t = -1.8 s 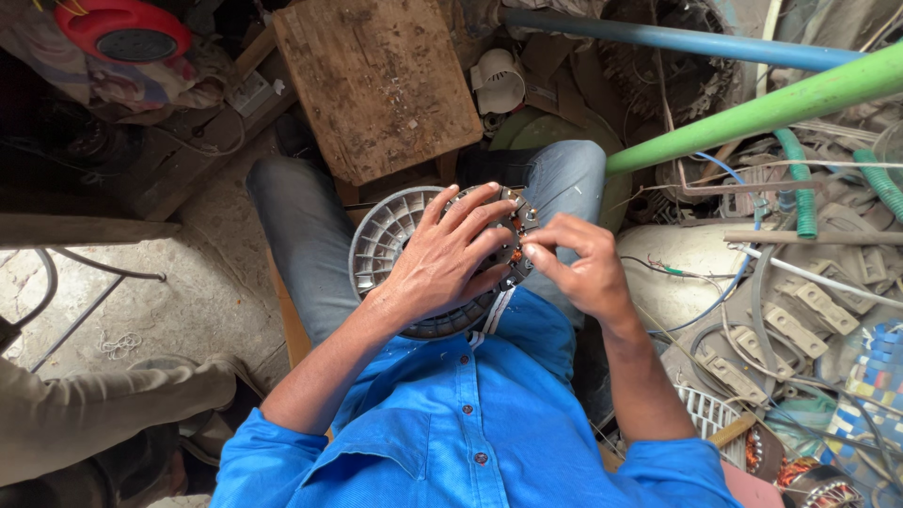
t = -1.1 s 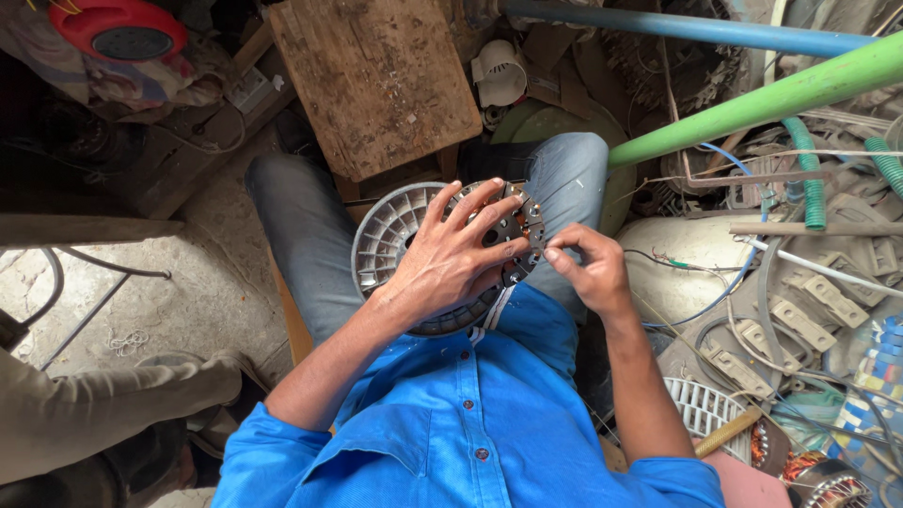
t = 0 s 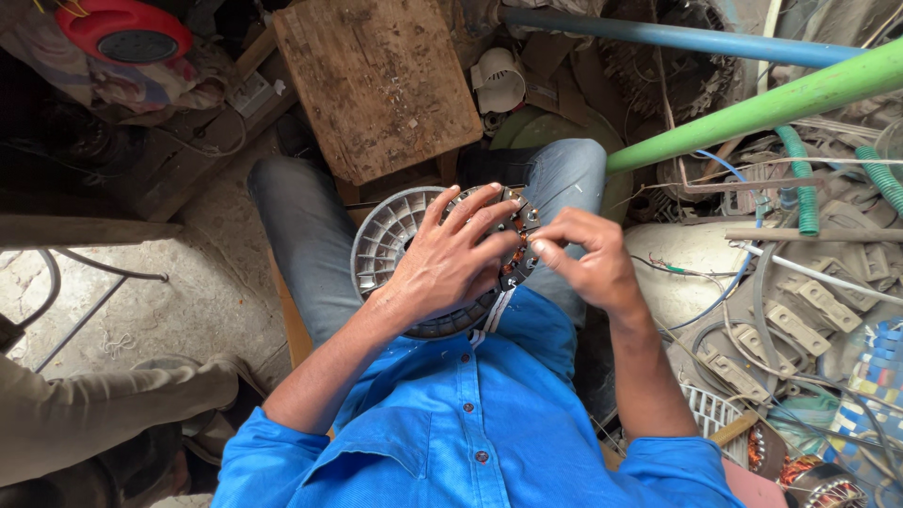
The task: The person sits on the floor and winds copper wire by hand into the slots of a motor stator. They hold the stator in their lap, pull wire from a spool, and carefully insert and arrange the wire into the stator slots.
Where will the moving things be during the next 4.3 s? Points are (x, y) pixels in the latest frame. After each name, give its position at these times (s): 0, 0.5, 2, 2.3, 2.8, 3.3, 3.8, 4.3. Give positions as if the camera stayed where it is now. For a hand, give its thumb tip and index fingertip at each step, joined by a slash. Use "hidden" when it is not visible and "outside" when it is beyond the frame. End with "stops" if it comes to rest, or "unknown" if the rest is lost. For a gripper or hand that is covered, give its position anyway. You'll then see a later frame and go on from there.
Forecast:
thin copper wire strand: (529, 240) (541, 256) (544, 221) (544, 223) (541, 214) (545, 217) (531, 231) (523, 248)
left hand: (490, 276)/(518, 244) (495, 278)/(526, 246) (495, 276)/(528, 250) (496, 277)/(527, 251) (493, 279)/(528, 252) (493, 279)/(527, 252) (496, 273)/(525, 236) (464, 212)/(459, 198)
right hand: (538, 248)/(535, 240) (547, 265)/(547, 258) (546, 221)/(547, 221) (547, 226)/(544, 226) (542, 220)/(539, 216) (556, 214)/(549, 217) (535, 235)/(534, 237) (530, 261)/(524, 244)

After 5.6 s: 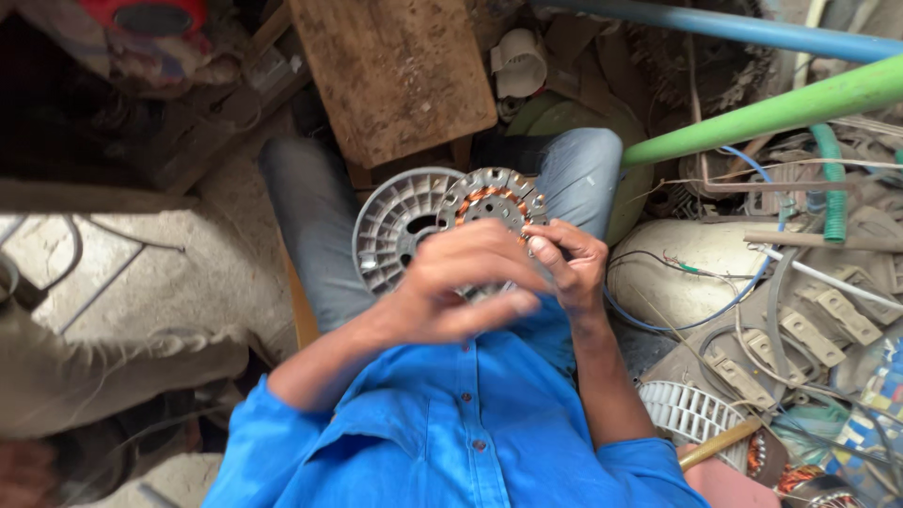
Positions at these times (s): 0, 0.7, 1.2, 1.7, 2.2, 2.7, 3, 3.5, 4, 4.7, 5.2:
left hand: (531, 304)/(535, 283) (431, 460)/outside (569, 493)/outside unknown
right hand: (537, 241)/(528, 233) (541, 240)/(534, 228) (539, 241)/(533, 229) (540, 235)/(533, 219) (539, 239)/(531, 227) (534, 238)/(532, 228) (531, 250)/(531, 244) (545, 247)/(548, 244) (545, 251)/(545, 253) (531, 225)/(525, 206) (552, 204)/(551, 198)

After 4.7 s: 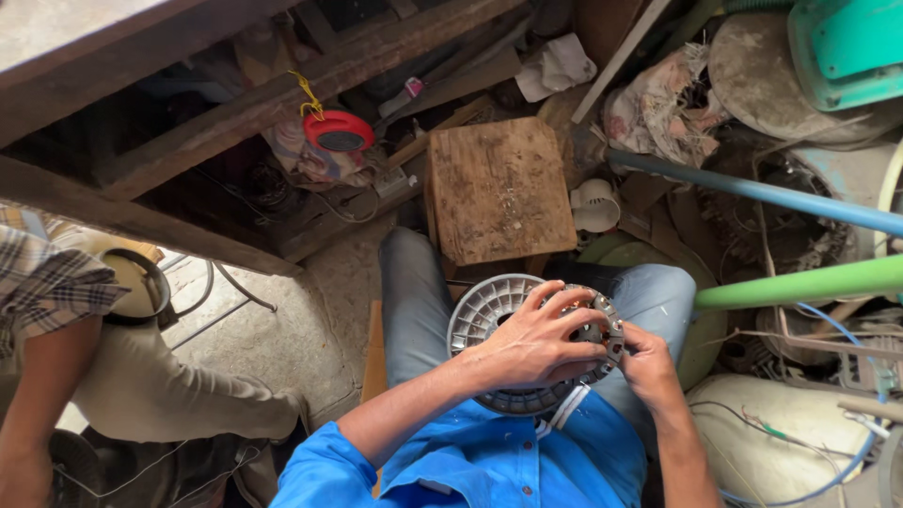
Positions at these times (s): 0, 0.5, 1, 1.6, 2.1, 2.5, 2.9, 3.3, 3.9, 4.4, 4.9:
thin copper wire strand: hidden hidden (612, 327) (623, 336) (597, 355) (606, 374) (608, 370) (612, 357) (619, 336) (614, 349) (619, 351)
left hand: (588, 369)/(602, 355) (587, 368)/(595, 352) (583, 369)/(586, 342) (582, 371)/(594, 349) (586, 368)/(602, 336) (581, 372)/(603, 351) (574, 375)/(600, 354) (573, 376)/(586, 358) stops
right hand: (597, 344)/(593, 324) (621, 326)/(620, 320) (618, 332)/(616, 328) (624, 341)/(623, 342) (600, 361)/(599, 353) (610, 380)/(615, 373) (611, 376)/(613, 370) (592, 352)/(585, 331) (621, 341)/(619, 341) (618, 355)/(620, 348) (623, 357)/(624, 355)

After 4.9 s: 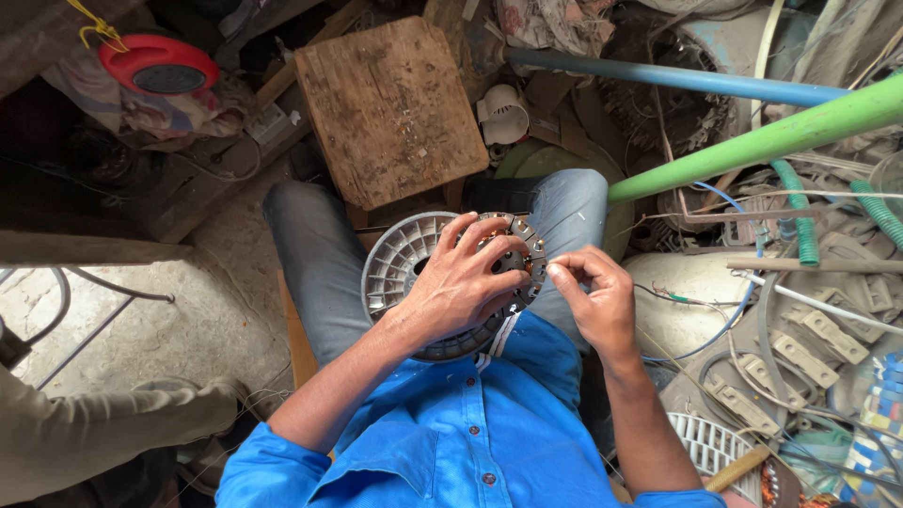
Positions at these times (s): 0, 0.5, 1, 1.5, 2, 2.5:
thin copper wire strand: (547, 264) (551, 259) (553, 261) (546, 246) (550, 256) (535, 285)
left hand: (511, 301)/(522, 282) (512, 300)/(524, 281) (511, 300)/(526, 279) (511, 300)/(525, 280) (512, 301)/(524, 280) (513, 291)/(538, 261)
right hand: (552, 269)/(552, 267) (555, 265)/(555, 265) (557, 268)/(555, 265) (550, 251)/(547, 251) (554, 258)/(549, 255) (539, 290)/(539, 275)

